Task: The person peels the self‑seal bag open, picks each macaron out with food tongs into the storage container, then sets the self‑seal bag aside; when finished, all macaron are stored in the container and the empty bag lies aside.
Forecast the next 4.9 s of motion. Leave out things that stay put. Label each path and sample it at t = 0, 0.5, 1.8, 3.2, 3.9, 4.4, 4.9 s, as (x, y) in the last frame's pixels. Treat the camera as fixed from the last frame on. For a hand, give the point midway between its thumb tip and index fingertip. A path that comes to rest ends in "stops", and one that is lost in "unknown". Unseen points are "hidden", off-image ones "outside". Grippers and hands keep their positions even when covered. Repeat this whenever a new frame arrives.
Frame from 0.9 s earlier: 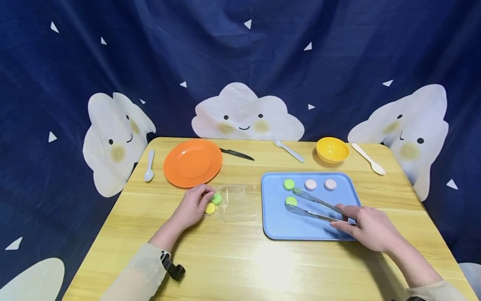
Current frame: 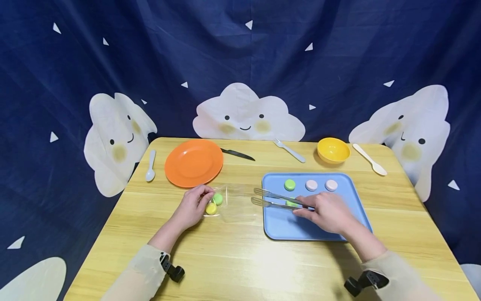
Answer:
metal food tongs: (286, 202) (258, 204) (246, 200) (298, 202) (336, 208) (343, 213) (337, 208)
green macaron: (218, 198) (218, 198) (218, 197) (267, 197) (307, 199) (312, 202) (312, 203)
right hand: (293, 208) (264, 209) (255, 208) (308, 209) (352, 218) (357, 224) (348, 219)

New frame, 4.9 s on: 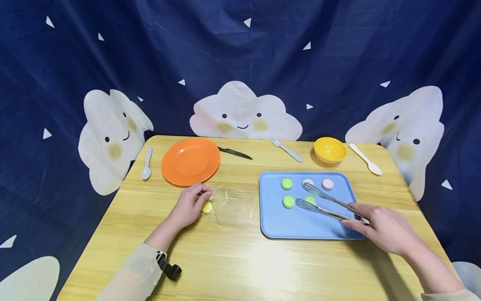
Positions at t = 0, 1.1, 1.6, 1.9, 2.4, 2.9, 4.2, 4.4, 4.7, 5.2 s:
metal food tongs: (333, 207) (260, 208) (243, 205) (240, 207) (240, 210) (255, 208) (332, 207) (344, 207) (360, 211) (364, 216)
yellow macaron: (207, 207) (207, 207) (207, 207) (214, 198) (211, 209) (228, 205) (302, 196) (313, 195) (329, 196) (332, 201)
right hand: (344, 217) (268, 213) (251, 210) (248, 214) (252, 218) (265, 215) (345, 217) (358, 218) (373, 221) (377, 227)

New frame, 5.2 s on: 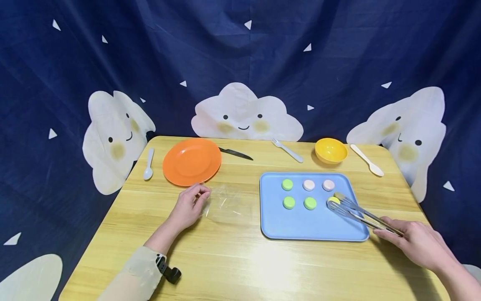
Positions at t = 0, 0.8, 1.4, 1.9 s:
metal food tongs: (365, 217) (387, 201) (385, 204) (385, 205)
left hand: (208, 195) (212, 198) (216, 210) (219, 208)
right hand: (378, 228) (395, 222) stops

